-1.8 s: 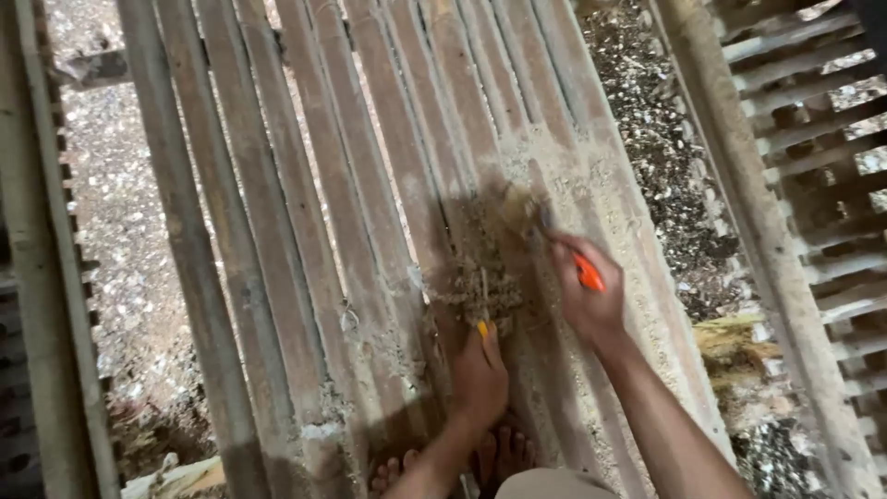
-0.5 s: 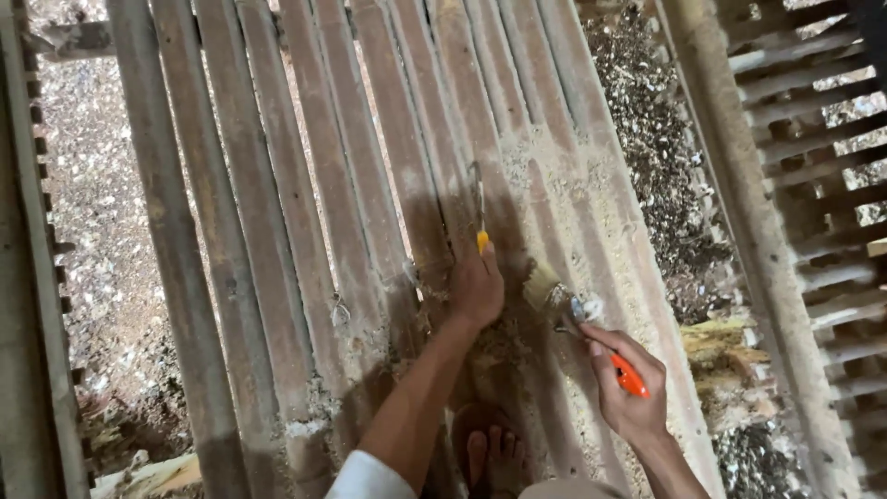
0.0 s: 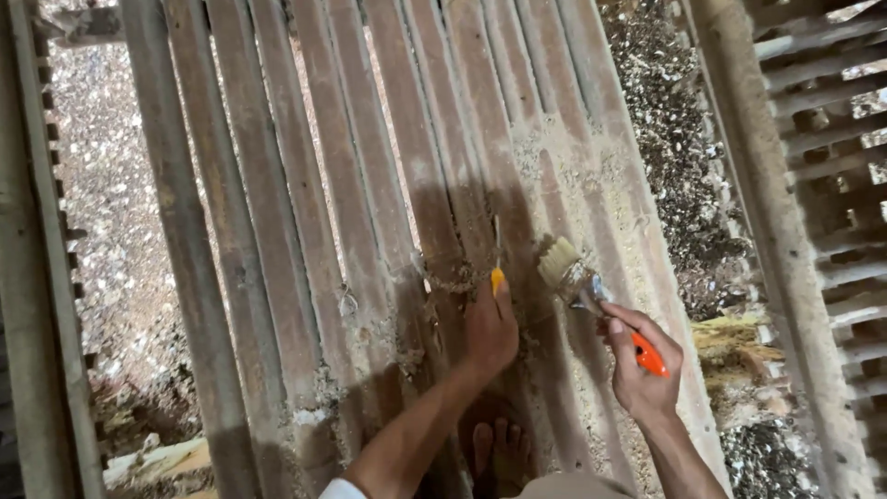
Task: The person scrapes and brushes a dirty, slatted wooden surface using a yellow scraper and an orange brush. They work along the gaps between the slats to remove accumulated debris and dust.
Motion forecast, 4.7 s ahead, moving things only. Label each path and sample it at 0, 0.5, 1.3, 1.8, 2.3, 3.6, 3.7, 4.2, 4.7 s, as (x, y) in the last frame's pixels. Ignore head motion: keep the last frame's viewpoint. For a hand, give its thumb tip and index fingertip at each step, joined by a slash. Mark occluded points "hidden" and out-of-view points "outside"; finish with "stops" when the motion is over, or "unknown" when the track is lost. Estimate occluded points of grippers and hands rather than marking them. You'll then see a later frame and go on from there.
yellow-handled metal scraper: (498, 265) (474, 313) (468, 306) (436, 197) (458, 254) (454, 250) (461, 241) (452, 326) (510, 177)
orange-handled paintbrush: (599, 301) (525, 193) (504, 187) (527, 295) (571, 313) (532, 320) (554, 312) (509, 235) (589, 354)
left hand: (501, 285)/(508, 298) (475, 335)/(480, 358) (473, 330)/(479, 334) (448, 208)/(444, 210) (466, 267)/(474, 270) (460, 266)/(469, 263) (467, 254)/(479, 279) (469, 342)/(473, 330) (512, 215)/(519, 192)
right hand: (615, 325)/(606, 307) (526, 213)/(516, 193) (500, 212)/(502, 188) (532, 320)/(516, 308) (576, 336)/(563, 319) (541, 334)/(526, 320) (562, 326)/(543, 311) (510, 251)/(497, 234) (604, 369)/(586, 356)

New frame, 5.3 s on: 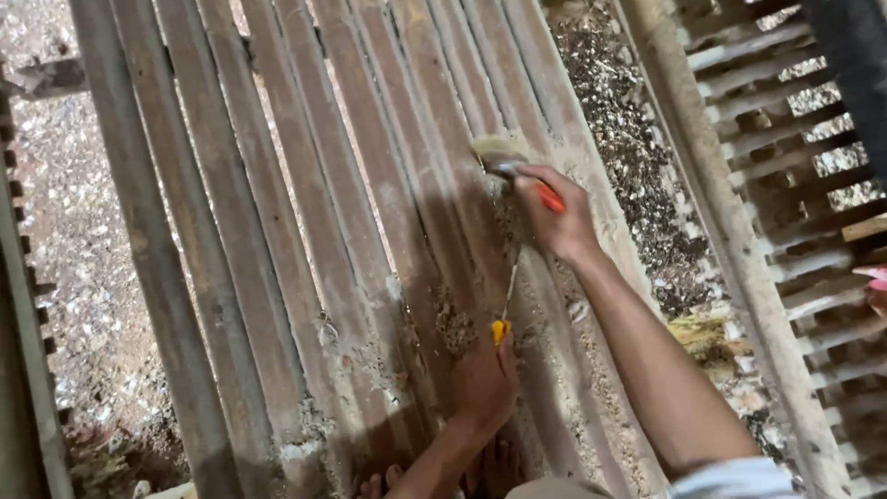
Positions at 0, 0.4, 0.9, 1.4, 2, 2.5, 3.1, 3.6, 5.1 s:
yellow-handled metal scraper: (503, 315) (469, 224) (518, 293) (513, 267) (523, 334) (470, 279) (519, 311) (518, 316) (510, 202)
orange-handled paintbrush: (518, 173) (554, 277) (579, 212) (604, 230) (528, 218) (568, 274) (602, 322) (600, 333) (574, 304)
left hand: (507, 335)/(502, 338) (471, 242)/(465, 242) (532, 315)/(518, 302) (510, 275)/(497, 255) (524, 362)/(519, 363) (468, 303)/(464, 298) (515, 334)/(514, 345) (521, 340)/(525, 346) (515, 219)/(515, 229)
right hand: (517, 183)/(513, 171) (557, 299)/(550, 289) (584, 228)/(575, 218) (610, 245)/(602, 235) (534, 235)/(526, 213) (567, 292)/(557, 265) (611, 357)/(601, 331) (611, 352)/(611, 392) (578, 326)/(567, 303)

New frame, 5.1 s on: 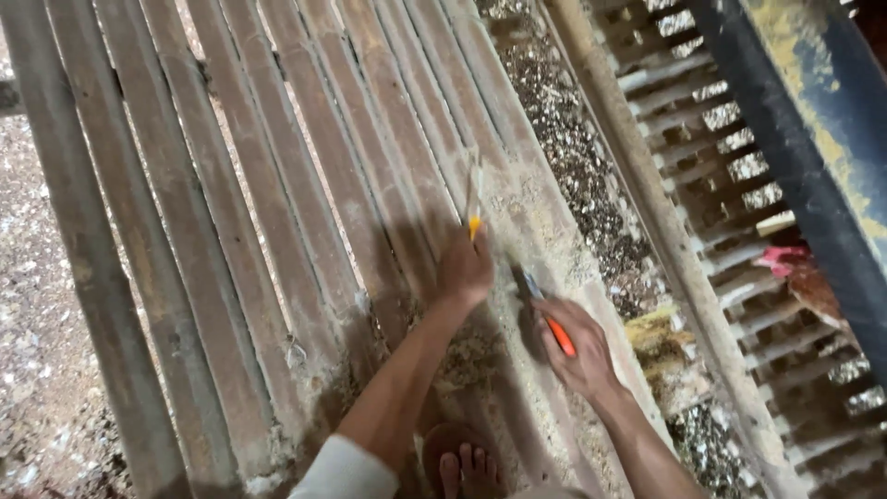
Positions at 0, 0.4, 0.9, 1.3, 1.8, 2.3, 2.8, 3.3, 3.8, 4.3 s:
yellow-handled metal scraper: (474, 211) (487, 240) (478, 208) (482, 211) (504, 270) (500, 240) (486, 259) (475, 257) (502, 243) (504, 250)
orange-handled paintbrush: (539, 304) (567, 349) (558, 276) (571, 256) (575, 258) (581, 277) (570, 259) (577, 265) (577, 273) (575, 279)
left hand: (480, 226)/(480, 237) (494, 260)/(493, 255) (482, 228)/(488, 230) (489, 228)/(484, 221) (510, 295)/(499, 276) (502, 264)/(492, 252) (489, 275)/(498, 287) (477, 277)/(494, 295) (504, 262)/(493, 253) (492, 282)/(491, 274)
right hand: (544, 324)/(532, 304) (573, 377)/(562, 353) (564, 303)/(557, 284) (580, 278)/(578, 262) (582, 282)/(583, 264) (587, 294)/(586, 277) (576, 279)/(573, 262) (584, 288)/(583, 269) (584, 300)/(582, 279) (583, 306)/(581, 286)

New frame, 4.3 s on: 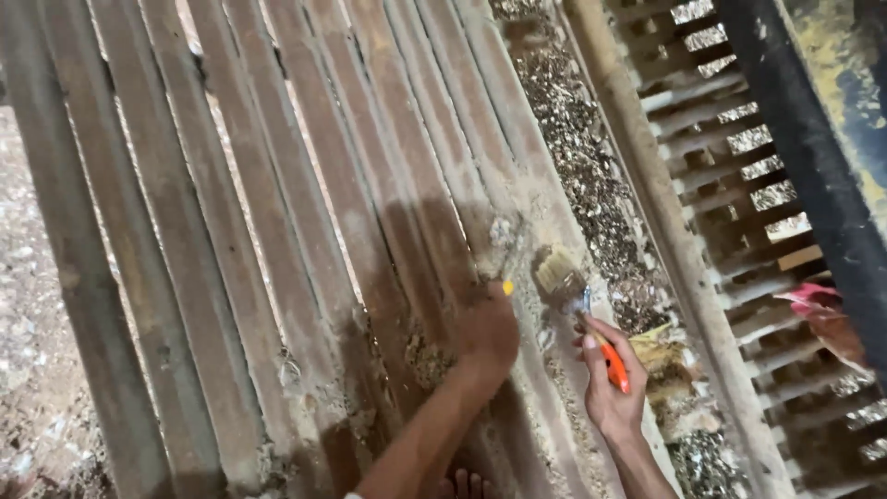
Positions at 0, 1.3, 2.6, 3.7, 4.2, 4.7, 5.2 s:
yellow-handled metal scraper: (509, 273) (488, 290) (509, 324) (482, 281) (482, 280) (496, 321) (515, 344)
orange-handled paintbrush: (583, 312) (532, 285) (592, 343) (599, 344) (599, 350) stops
left hand: (495, 306)/(494, 297) (488, 311)/(476, 289) (513, 353)/(508, 342) (487, 294)/(497, 343) (487, 298)/(496, 302) (500, 339)/(512, 356) (519, 368)/(520, 362)
right hand: (591, 343)/(589, 319) (538, 307)/(526, 294) (598, 368)/(595, 339) (608, 371)/(604, 345) (613, 380)/(603, 351) stops

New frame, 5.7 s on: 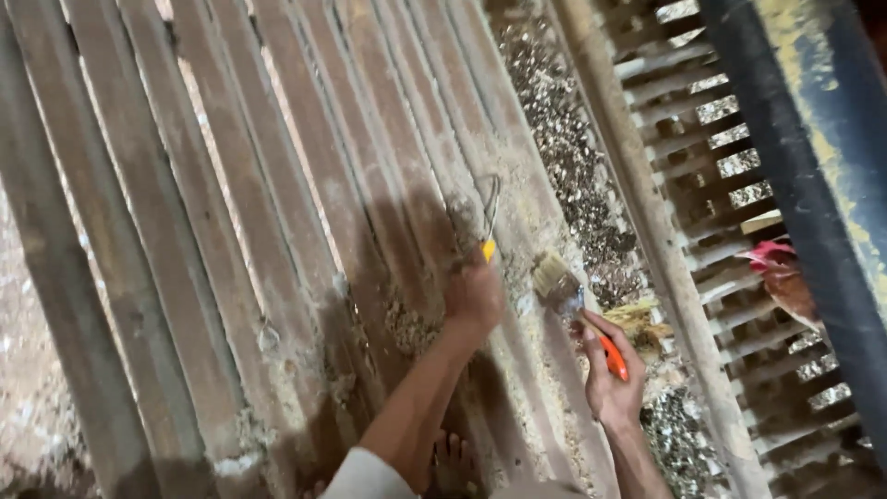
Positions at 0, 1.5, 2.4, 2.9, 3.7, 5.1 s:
yellow-handled metal scraper: (489, 237) (482, 301) (423, 299) (448, 280) (464, 324) (517, 322)
orange-handled paintbrush: (579, 313) (585, 319) (482, 253) (516, 288) (511, 290) (572, 333)
left hand: (489, 271)/(476, 247) (488, 320)/(499, 335) (434, 317)/(447, 334) (455, 298)/(451, 290) (469, 345)/(468, 344) (519, 354)/(515, 340)
right hand: (592, 336)/(588, 314) (595, 340)/(592, 319) (476, 273)/(470, 267) (517, 307)/(502, 291) (512, 313)/(501, 288) (571, 359)/(566, 339)

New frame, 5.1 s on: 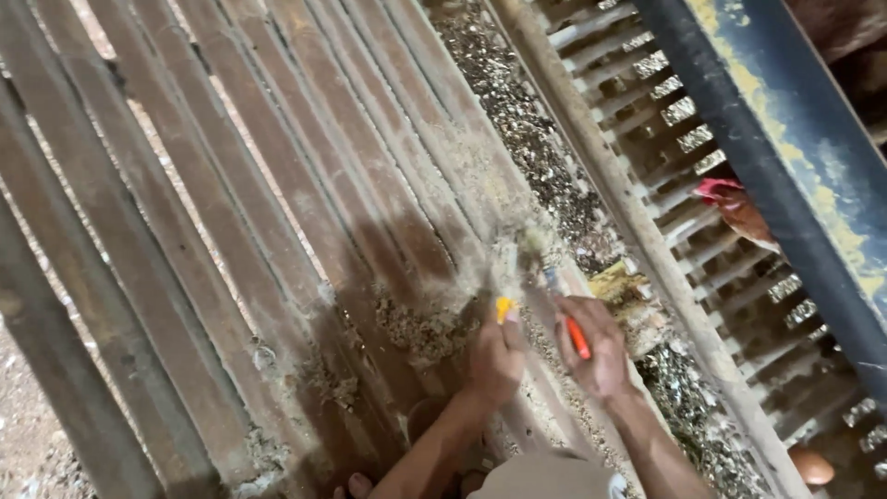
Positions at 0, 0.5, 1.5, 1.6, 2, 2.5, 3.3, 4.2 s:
yellow-handled metal scraper: (503, 294) (500, 273) (498, 248) (502, 246) (488, 212) (492, 195) (544, 279) (525, 288)
left hand: (510, 323)/(505, 312) (507, 295)/(498, 298) (505, 268)/(490, 254) (506, 265)/(490, 251) (503, 216)/(495, 245) (506, 218)/(483, 195) (546, 300)/(531, 293) (533, 309)/(517, 292)
right hand: (560, 319)/(552, 301) (564, 312)/(556, 294) (554, 308)/(550, 291) (556, 310)/(553, 290) (553, 313)/(549, 295) (556, 307)/(552, 291) (570, 312)/(566, 297) (567, 331)/(565, 314)

